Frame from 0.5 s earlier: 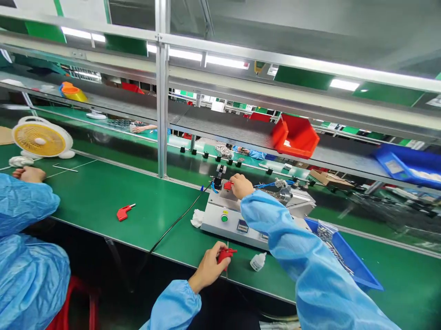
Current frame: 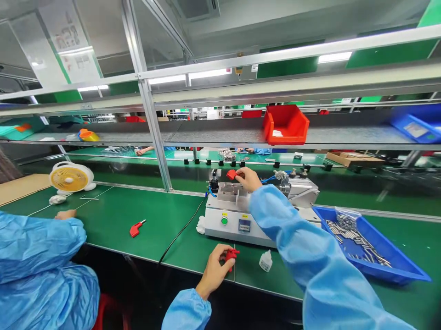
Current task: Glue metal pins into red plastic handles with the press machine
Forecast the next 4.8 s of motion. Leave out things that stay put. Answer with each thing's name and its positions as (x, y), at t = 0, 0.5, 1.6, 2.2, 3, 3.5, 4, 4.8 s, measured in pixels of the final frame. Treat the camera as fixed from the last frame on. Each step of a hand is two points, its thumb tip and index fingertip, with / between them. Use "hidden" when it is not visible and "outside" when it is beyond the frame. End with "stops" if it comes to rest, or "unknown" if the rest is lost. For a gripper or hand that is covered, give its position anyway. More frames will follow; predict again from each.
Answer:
red plastic handle with metal pin: (232, 174) (292, 267) (291, 274) stops
red plastic handle: (231, 257) (228, 185) (227, 192) (229, 191) (227, 187) (225, 187) (225, 191) (225, 191)
small metal pin: hidden hidden hidden (342, 223) (236, 185) (239, 186) hidden hidden
left hand: (233, 257)/(233, 252) (224, 186)/(225, 182) (230, 200)/(228, 194) (231, 200)/(227, 192) (229, 196)/(226, 189) (228, 197)/(226, 188) (221, 223)/(223, 221) (228, 232)/(230, 231)
right hand: (235, 176)/(232, 176) (299, 266)/(297, 269) (323, 229)/(327, 229) (336, 219)/(342, 219) (237, 184)/(233, 184) (244, 188)/(241, 188) (292, 233)/(291, 231) (318, 239)/(319, 246)

